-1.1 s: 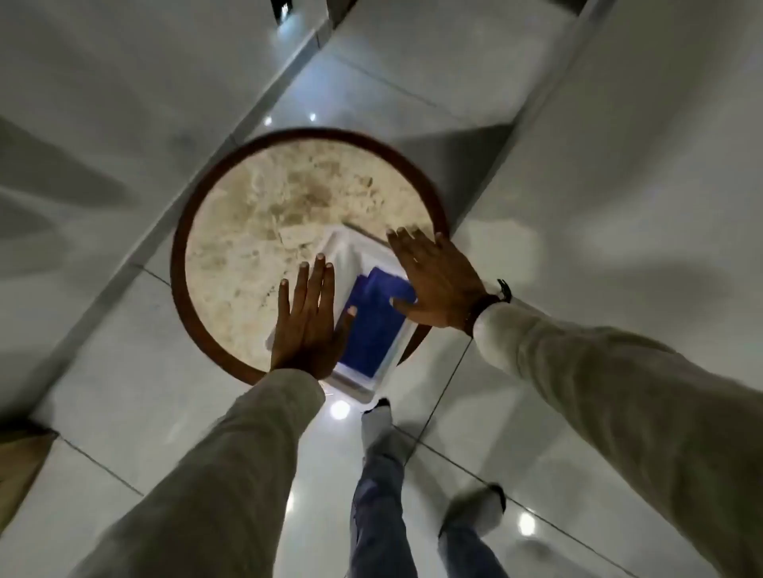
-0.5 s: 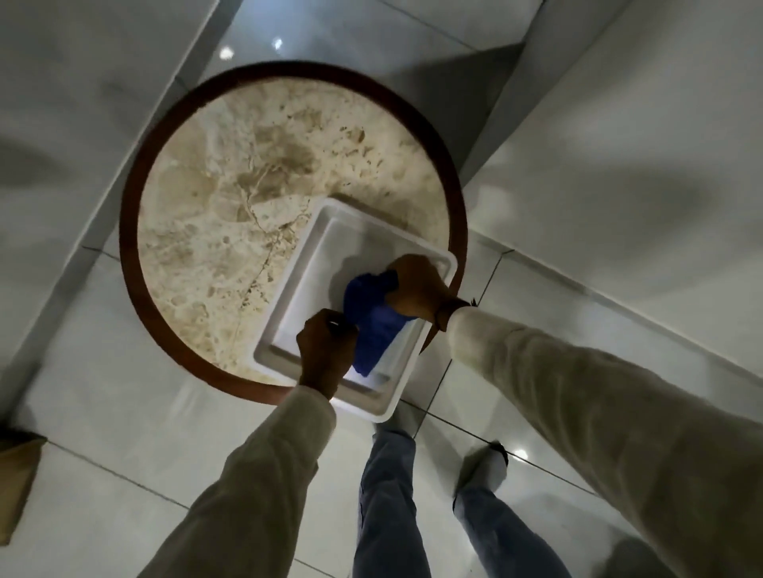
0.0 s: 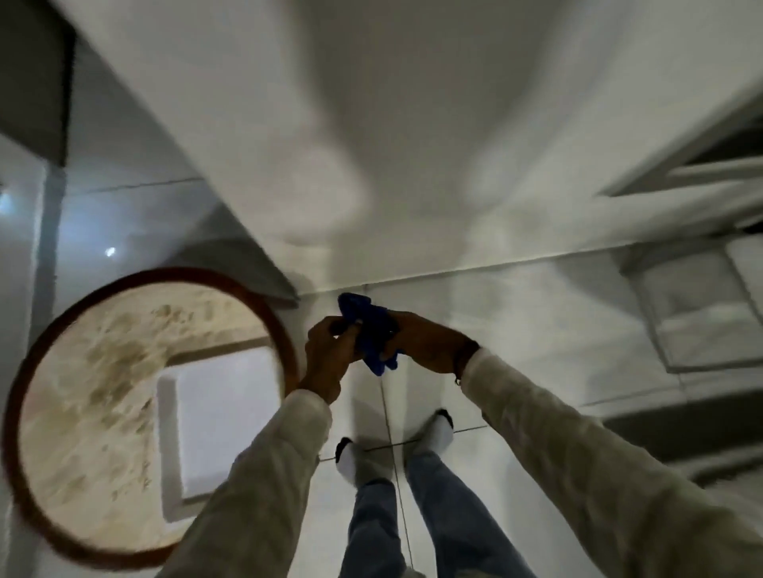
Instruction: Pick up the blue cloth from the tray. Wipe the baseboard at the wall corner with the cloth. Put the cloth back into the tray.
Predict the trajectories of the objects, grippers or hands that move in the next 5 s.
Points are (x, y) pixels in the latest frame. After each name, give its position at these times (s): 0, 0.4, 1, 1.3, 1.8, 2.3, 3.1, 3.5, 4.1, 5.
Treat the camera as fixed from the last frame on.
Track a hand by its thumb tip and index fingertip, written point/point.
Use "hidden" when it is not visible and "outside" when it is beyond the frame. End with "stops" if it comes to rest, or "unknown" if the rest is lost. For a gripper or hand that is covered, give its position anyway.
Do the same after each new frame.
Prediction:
blue cloth: (371, 330) (485, 331) (448, 288) (426, 282) (425, 283) (399, 285) (421, 282) (423, 282) (444, 278) (433, 283)
left hand: (359, 324)/(360, 327) (456, 301)/(445, 307) (442, 274)/(461, 260) stops
right hand: (381, 356)/(364, 338) (490, 328)/(490, 326) (445, 292)/(451, 286) (417, 286)/(419, 280) (422, 288)/(423, 282) (393, 288)/(393, 283) (426, 281)/(426, 280) (420, 284)/(418, 282) (442, 282)/(443, 279) (442, 299)/(430, 282)

